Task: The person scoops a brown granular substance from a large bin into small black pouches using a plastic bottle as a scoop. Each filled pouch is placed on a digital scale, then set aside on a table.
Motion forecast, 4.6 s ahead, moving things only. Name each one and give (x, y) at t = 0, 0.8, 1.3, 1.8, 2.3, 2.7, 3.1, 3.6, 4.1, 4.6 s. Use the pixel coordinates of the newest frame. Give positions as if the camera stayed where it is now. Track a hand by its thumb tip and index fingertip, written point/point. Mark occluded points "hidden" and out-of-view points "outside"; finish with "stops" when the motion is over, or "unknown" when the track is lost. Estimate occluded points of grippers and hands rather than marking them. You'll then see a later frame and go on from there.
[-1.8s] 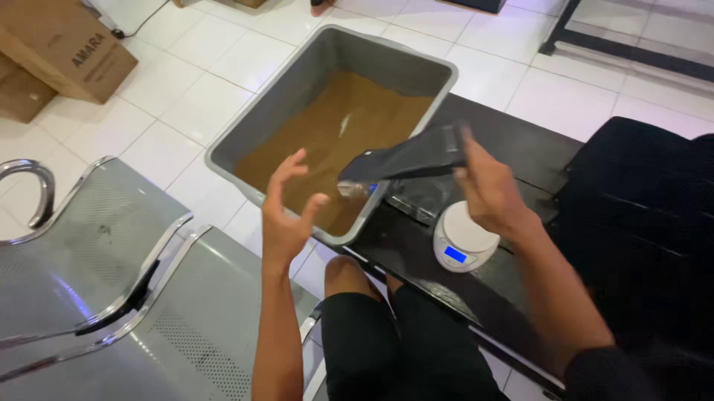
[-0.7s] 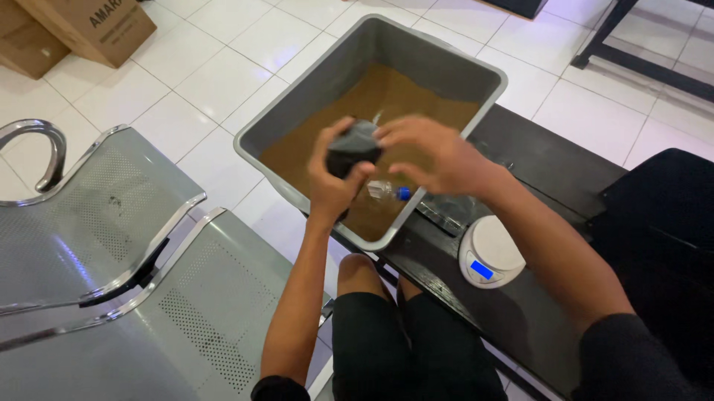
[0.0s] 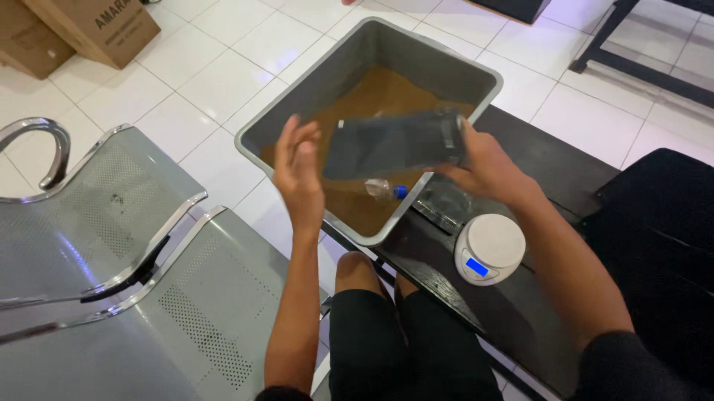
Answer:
black stand-up pouch: (393, 145) (433, 193) (442, 194) (440, 201) (433, 197) (446, 203) (445, 203) (428, 205) (415, 191) (408, 174)
left hand: (306, 145)/(295, 118) (381, 173)/(364, 164) (385, 197)/(375, 186) (384, 207)/(390, 213) (401, 230)/(375, 208) (384, 212)/(385, 221) (386, 218)/(388, 223) (388, 197)/(381, 203) (350, 167)/(366, 180) (336, 151)/(347, 153)
right hand: (426, 166)/(432, 146) (462, 210)/(453, 193) (471, 210)/(461, 195) (469, 211)/(466, 210) (489, 210)/(477, 213) (498, 205)/(485, 209) (502, 210)/(490, 214) (486, 216)/(467, 219) (472, 216)/(452, 220) (445, 211)/(443, 195)

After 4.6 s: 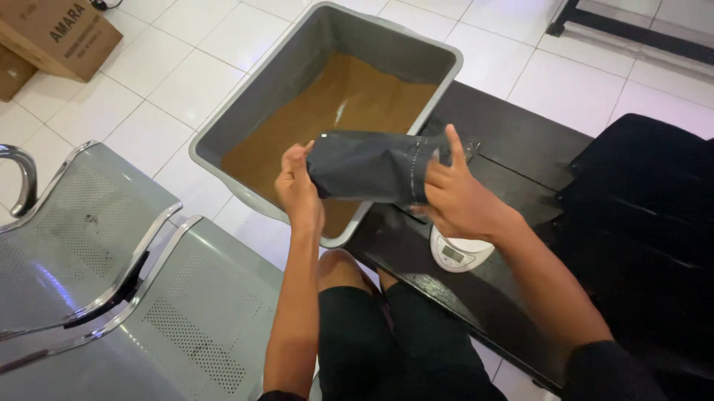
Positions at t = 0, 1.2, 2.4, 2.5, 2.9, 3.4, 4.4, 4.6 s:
black stand-up pouch: (370, 167) (280, 148) (301, 135) (312, 141) (322, 145) (297, 134) (317, 139) (325, 141)
cut plastic bottle scoop with blue cap: hidden (333, 194) (360, 147) (367, 113) (322, 110) (361, 77) (358, 117) (353, 96)
left hand: (293, 151)/(306, 151) (269, 127)/(247, 124) (331, 146)/(271, 105) (337, 157)/(291, 113) (346, 166)/(310, 117) (323, 140)/(272, 109) (342, 159)/(298, 111) (349, 164)/(311, 114)
right hand: (411, 203)/(408, 187) (365, 201)/(358, 190) (372, 141)/(368, 136) (378, 93)/(383, 103) (344, 88)/(347, 95) (384, 82)/(380, 64) (380, 111)/(378, 107) (385, 86)/(378, 84)

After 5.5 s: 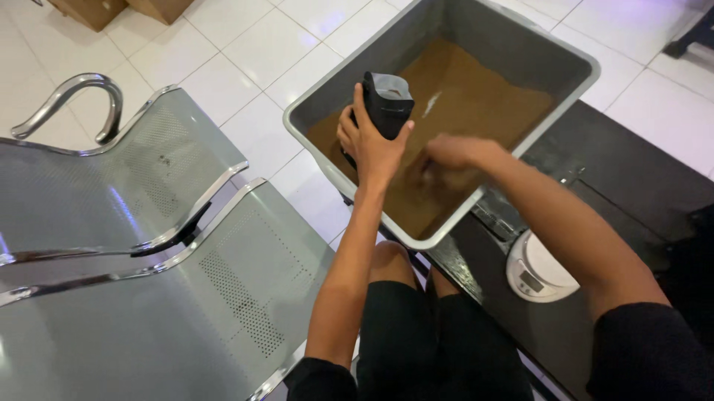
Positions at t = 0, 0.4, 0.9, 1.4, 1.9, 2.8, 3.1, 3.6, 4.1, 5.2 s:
black stand-up pouch: (385, 115) (393, 115) (420, 135) (389, 116) (384, 116) (412, 132) (394, 119) (401, 123) (429, 146) (398, 122)
cut plastic bottle scoop with blue cap: (425, 173) (442, 164) (470, 95) (472, 93) (422, 183) (443, 100) (473, 128) (439, 174) (492, 106) (425, 189)
left hand: (411, 124)/(354, 85) (415, 128)/(366, 85) (437, 161)/(414, 100) (412, 131)/(363, 90) (410, 130)/(358, 90) (430, 154)/(401, 99) (415, 135)/(371, 91) (421, 140)/(382, 92) (437, 179)/(426, 115) (424, 138)/(378, 86)
right hand: (428, 169)/(432, 165) (441, 165)/(435, 161) (494, 97)/(487, 84) (488, 92)/(485, 76) (417, 191)/(415, 186) (461, 104)/(458, 83) (483, 127)/(489, 119) (438, 184)/(438, 180) (510, 99)/(507, 87) (420, 197)/(420, 193)

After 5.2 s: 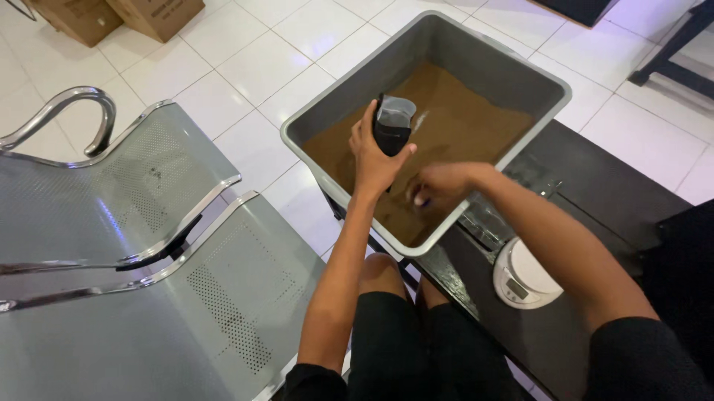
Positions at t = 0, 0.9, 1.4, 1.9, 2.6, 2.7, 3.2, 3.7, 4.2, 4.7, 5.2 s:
black stand-up pouch: (390, 134) (404, 147) (389, 134) (389, 135) (405, 143) (402, 139) (398, 138) (513, 141) (558, 248) (552, 250) (552, 250)
cut plastic bottle scoop with blue cap: (416, 198) (424, 116) (429, 182) (441, 175) (424, 117) (435, 99) (435, 190) stops
left hand: (415, 148)/(372, 101) (421, 164)/(399, 114) (409, 147)/(370, 106) (407, 147)/(370, 106) (421, 161)/(395, 112) (418, 156)/(388, 110) (431, 146)/(380, 97) (489, 144)/(476, 107) (547, 244)/(549, 214) (469, 231)/(476, 224) (476, 232)/(478, 223)
right hand: (412, 205)/(411, 202) (445, 121)/(435, 99) (435, 175)/(443, 174) (449, 166)/(449, 165) (437, 123)/(432, 107) (448, 110)/(445, 92) (406, 180)/(414, 167) (539, 174)/(540, 174) (573, 266)/(580, 268) (585, 287)/(592, 275) (577, 284)/(586, 275)

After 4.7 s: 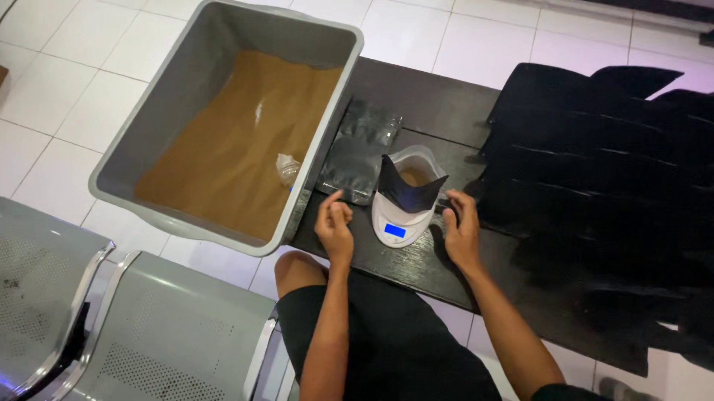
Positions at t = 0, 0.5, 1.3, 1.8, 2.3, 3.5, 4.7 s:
black stand-up pouch: (411, 187) (411, 187) (392, 182) (325, 189) (319, 187) (309, 184) (335, 188)
left hand: (336, 203)/(340, 193) (342, 201)/(341, 192) (365, 187)/(370, 184) (317, 213)/(324, 215) (319, 213)/(325, 213) (318, 208)/(322, 200) (312, 208)/(315, 198)
right hand: (448, 207)/(451, 194) (439, 208)/(445, 197) (431, 209)/(433, 207) (350, 225)/(372, 182) (341, 216)/(350, 178) (333, 212)/(341, 179) (377, 200)/(378, 197)

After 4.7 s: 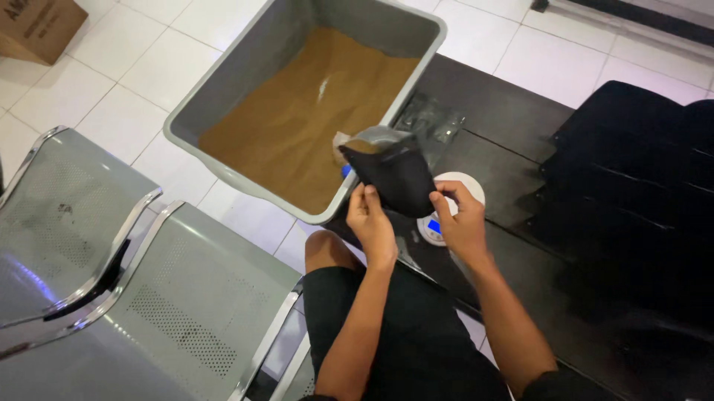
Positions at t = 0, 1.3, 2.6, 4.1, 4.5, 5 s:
black stand-up pouch: (393, 173) (461, 191) (452, 232) (465, 247) (455, 252) (456, 227)
left hand: (369, 187)/(372, 178) (390, 195)/(399, 177) (454, 237)/(448, 225) (445, 224)/(447, 232) (433, 227)/(430, 248) (469, 220)/(468, 217)
right hand: (435, 191)/(436, 189) (494, 216)/(494, 202) (456, 236)/(471, 211) (510, 225)/(488, 227) (499, 236)/(481, 235) (486, 221)/(475, 218)

